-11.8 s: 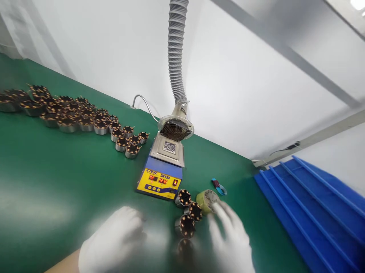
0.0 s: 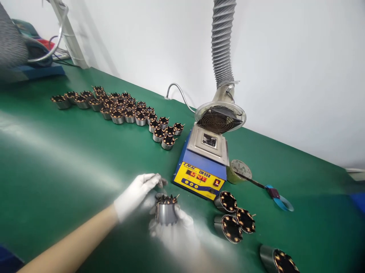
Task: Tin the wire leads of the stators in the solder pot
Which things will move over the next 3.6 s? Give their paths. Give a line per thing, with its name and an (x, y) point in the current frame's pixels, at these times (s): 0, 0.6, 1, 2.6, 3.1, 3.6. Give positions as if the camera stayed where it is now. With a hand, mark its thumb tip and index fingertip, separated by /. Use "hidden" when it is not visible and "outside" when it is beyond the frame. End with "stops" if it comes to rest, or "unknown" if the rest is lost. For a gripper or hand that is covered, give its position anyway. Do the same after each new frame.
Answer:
left hand: (161, 180)/(168, 185) (163, 180)/(165, 177) (156, 171)/(158, 172) (161, 182)/(164, 169) (164, 188)/(164, 175) (160, 177)/(159, 173)
right hand: (175, 204)/(158, 205) (175, 203)/(161, 200) (177, 204)/(162, 200) (157, 213)/(173, 196) (153, 215)/(168, 201) (155, 215)/(173, 194)

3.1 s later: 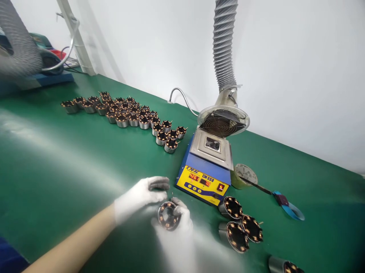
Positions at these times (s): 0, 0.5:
left hand: (167, 191)/(167, 179) (164, 181)/(163, 177)
right hand: (156, 219)/(171, 205) (158, 219)/(176, 198)

